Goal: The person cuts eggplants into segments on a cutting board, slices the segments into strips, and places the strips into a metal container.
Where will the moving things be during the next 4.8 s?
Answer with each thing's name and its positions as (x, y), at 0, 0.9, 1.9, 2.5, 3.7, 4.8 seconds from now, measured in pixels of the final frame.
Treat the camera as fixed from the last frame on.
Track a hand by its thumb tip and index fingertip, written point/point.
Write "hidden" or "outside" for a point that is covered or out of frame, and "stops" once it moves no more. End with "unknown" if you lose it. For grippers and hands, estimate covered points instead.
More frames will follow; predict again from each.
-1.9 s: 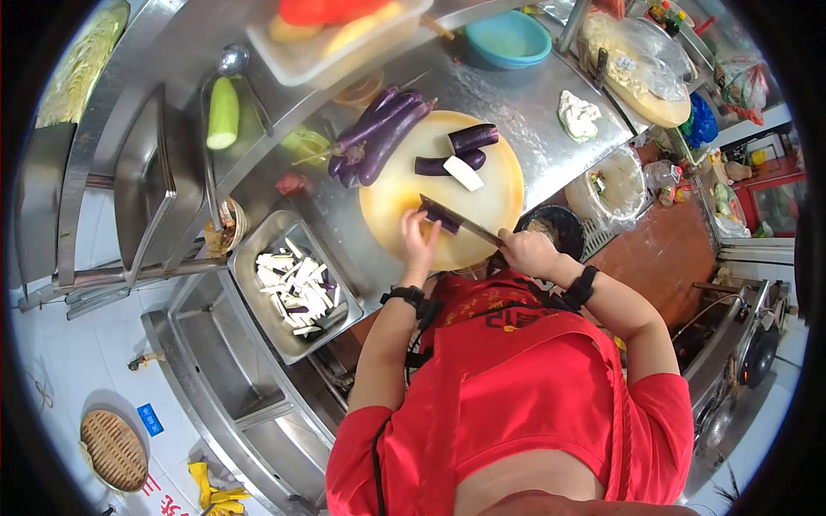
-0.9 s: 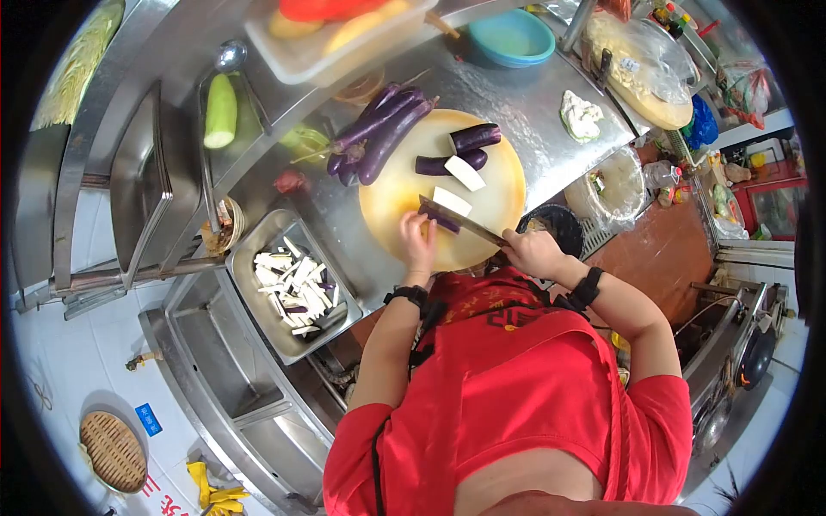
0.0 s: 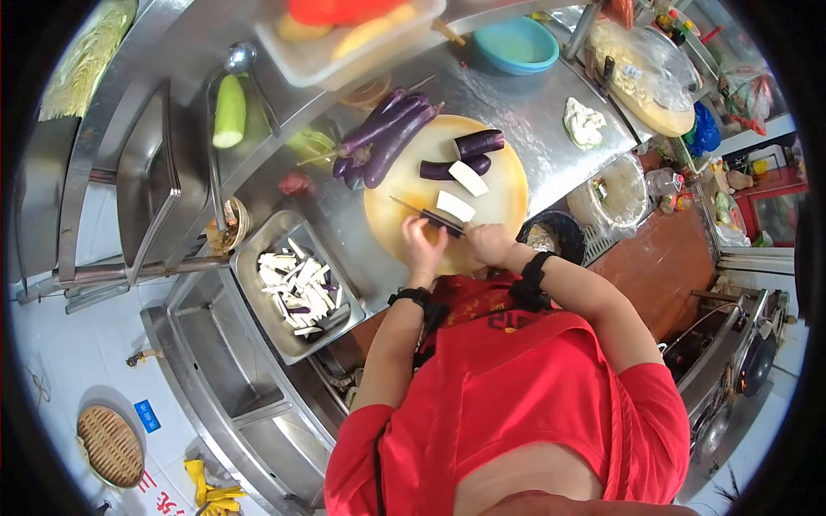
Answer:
steel cleaver: (431, 215) (455, 229) (442, 232) (494, 190) (442, 222) (442, 222)
left hand: (442, 229)/(424, 219) (437, 247)/(433, 244) (431, 246)/(428, 243) (433, 221)/(437, 206) (431, 242)/(424, 235) (426, 232)/(422, 227)
right hand: (471, 243)/(475, 237) (495, 252)/(499, 245) (484, 254)/(488, 248) (525, 229)/(533, 223) (481, 249)/(486, 244) (479, 247)/(485, 238)

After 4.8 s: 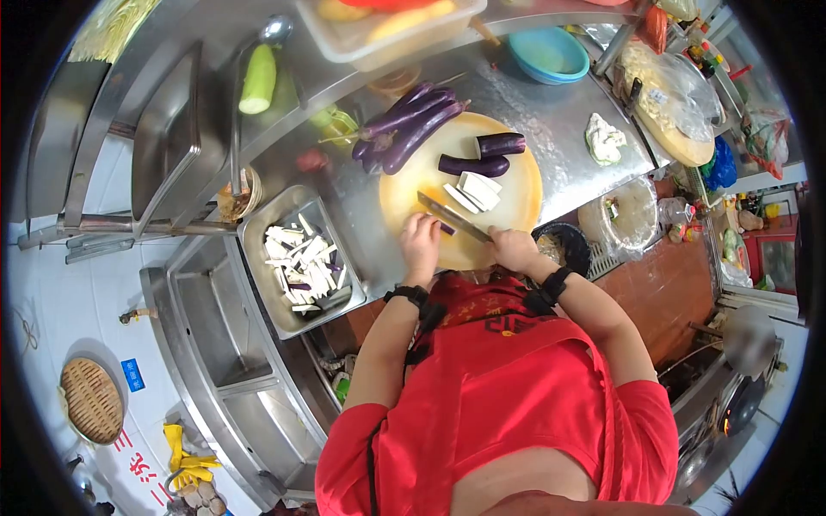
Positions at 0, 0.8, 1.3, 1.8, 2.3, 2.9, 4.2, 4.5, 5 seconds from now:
steel cleaver: (454, 217) (458, 204) (467, 242) (469, 223) (471, 210) (454, 215) (452, 208) (444, 219) (448, 228)
left hand: (438, 224)/(434, 219) (432, 218)/(429, 211) (480, 187)/(488, 183) (443, 183)/(446, 164) (442, 245)/(447, 222) (431, 221)/(425, 218) (434, 220)/(427, 222) (432, 219)/(425, 221) (429, 234)/(422, 234)
right hand: (488, 245)/(495, 238) (490, 238)/(498, 234) (498, 261)/(498, 252) (500, 248)/(502, 242) (501, 240)/(507, 235) (488, 243)/(496, 239) (487, 241)/(496, 235) (479, 246)/(489, 241) (483, 252)/(492, 245)

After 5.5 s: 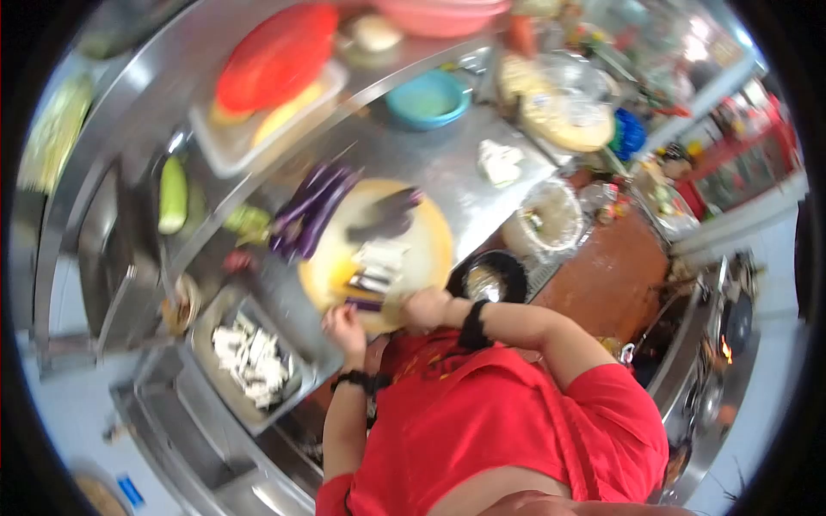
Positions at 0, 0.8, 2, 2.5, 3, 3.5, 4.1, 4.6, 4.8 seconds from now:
steel cleaver: (379, 294) (390, 273) (419, 238) (425, 240) (367, 267) (270, 342) (402, 270) (448, 264) (424, 267)
bunch of eggplant strips: (379, 263) (379, 263) (376, 263) (395, 246) (324, 282) (237, 358) (243, 356) hidden hidden
long curved eggplant segment: (379, 230) (379, 230) (379, 230) (379, 230) (379, 230) (379, 230) (379, 230) (391, 264) (389, 287)
single eggplant strip: hidden hidden (422, 232) (375, 225) stops
left hand: (354, 307)/(348, 310) (366, 299)/(354, 297) (380, 286)/(357, 271) (404, 253)/(385, 235) (345, 280)/(322, 266) (265, 337)/(234, 333) (335, 268)/(327, 253) (369, 275)/(374, 260) (368, 296)/(367, 284)
right hand: (413, 316)/(412, 306) (423, 294)/(424, 288) (477, 252)/(469, 238) (474, 246)/(451, 243) (411, 262)/(390, 261) (304, 329)/(293, 331) (463, 300)/(452, 282) (487, 301)/(484, 285) (471, 292)/(467, 279)

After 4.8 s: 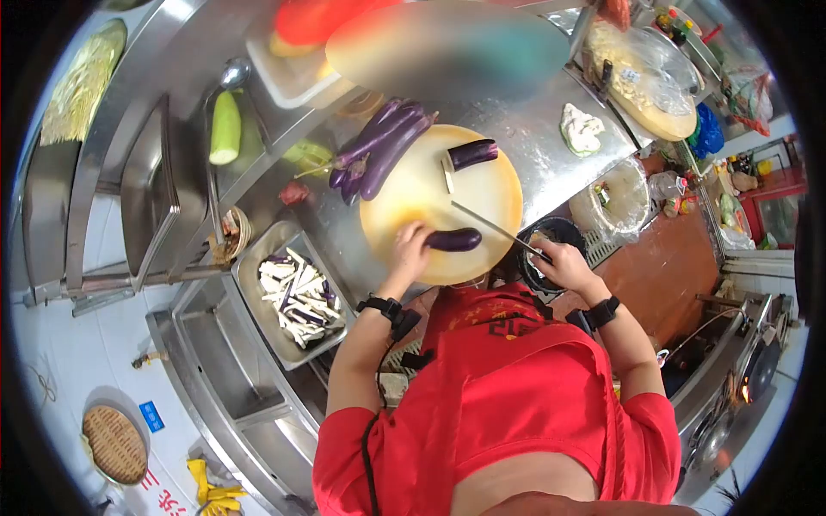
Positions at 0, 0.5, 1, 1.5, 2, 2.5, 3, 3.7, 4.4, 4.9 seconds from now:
steel cleaver: (492, 226) (454, 229) (445, 229) (453, 231) (441, 238) (435, 238) (432, 230) (441, 216) (475, 271) (515, 224)
long curved eggplant segment: (452, 240) (443, 238) (442, 237) (443, 239) (439, 240) (437, 242) (435, 245) (440, 232) (464, 232) (459, 226)
left hand: (428, 246)/(430, 233) (419, 242)/(403, 240) (421, 242)/(405, 239) (420, 243)/(403, 240) (419, 242)/(404, 238) (405, 256)/(393, 254) (417, 245)/(404, 244) (399, 239)/(392, 232) (443, 233)/(455, 212) (453, 246)/(446, 224)
right hand: (536, 262)/(534, 247) (503, 241)/(500, 230) (493, 240)/(493, 231) (502, 246)/(508, 239) (484, 248)/(483, 243) (481, 254)/(486, 246) (480, 249)/(484, 240) (491, 241)/(499, 232) (530, 285)/(528, 268) (547, 271)/(549, 256)

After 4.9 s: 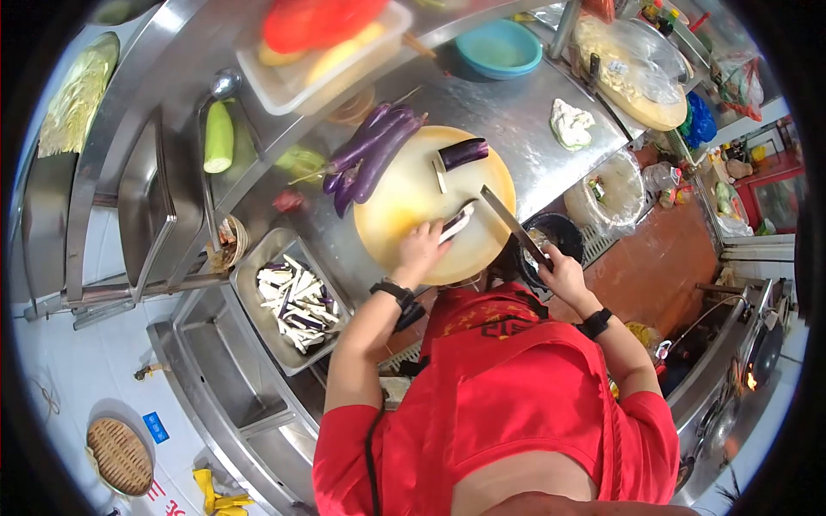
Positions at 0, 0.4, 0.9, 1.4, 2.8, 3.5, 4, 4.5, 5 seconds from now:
steel cleaver: (508, 221) (488, 214) (464, 244) (461, 222) (498, 204) (499, 204) (497, 204) (492, 206) (457, 236)
long curved eggplant segment: (453, 226) (447, 231) (442, 235) (433, 225) hidden hidden hidden hidden hidden
small purple eggplant: (345, 193) (345, 193) (345, 193) (345, 193) (345, 193) (345, 193) (345, 185) (400, 230) (415, 233)
left hand: (448, 246)/(440, 224) (448, 256)/(423, 227) (436, 262)/(422, 248) (416, 249)/(407, 241) (417, 201)/(401, 187) (297, 266)/(282, 265) (348, 196)/(332, 191) (401, 246)/(387, 228) (418, 247)/(407, 233)
right hand: (542, 266)/(543, 251) (523, 257)/(522, 246) (511, 272)/(510, 262) (506, 253)/(510, 245) (530, 245)/(537, 239) (530, 245)/(535, 233) (529, 245)/(535, 239) (527, 243)/(533, 241) (501, 261)/(505, 254)

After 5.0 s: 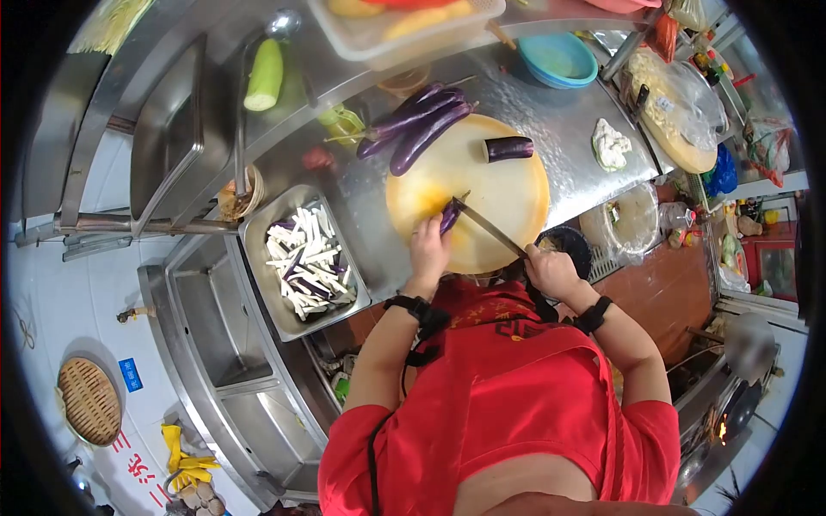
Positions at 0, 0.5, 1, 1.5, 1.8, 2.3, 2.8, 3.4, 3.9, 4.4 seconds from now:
steel cleaver: (490, 228) (480, 221) (602, 187) (639, 193) (610, 179) (499, 224) (483, 222) (478, 227) (496, 215) (486, 225)
small purple eggplant: (448, 217) (427, 207) (423, 211) (428, 207) (459, 224) (456, 221) (455, 221) (458, 223) (446, 214) (453, 215)
left hand: (448, 232)/(440, 215) (429, 219)/(418, 204) (515, 246)/(520, 227) (430, 220)/(425, 195) (449, 235)/(457, 216) (443, 232)/(447, 222) (447, 229)/(445, 223) (448, 230)/(443, 224) (451, 218)/(436, 206) (451, 221)/(447, 214)
right hand: (529, 261)/(533, 255) (519, 250)/(524, 246) (607, 251)/(612, 248) (628, 251)/(632, 248) (608, 243)/(613, 239) (542, 255)/(545, 245) (532, 244)/(535, 237) (527, 252)/(523, 244) (532, 246)/(537, 241) (523, 254)/(528, 249)

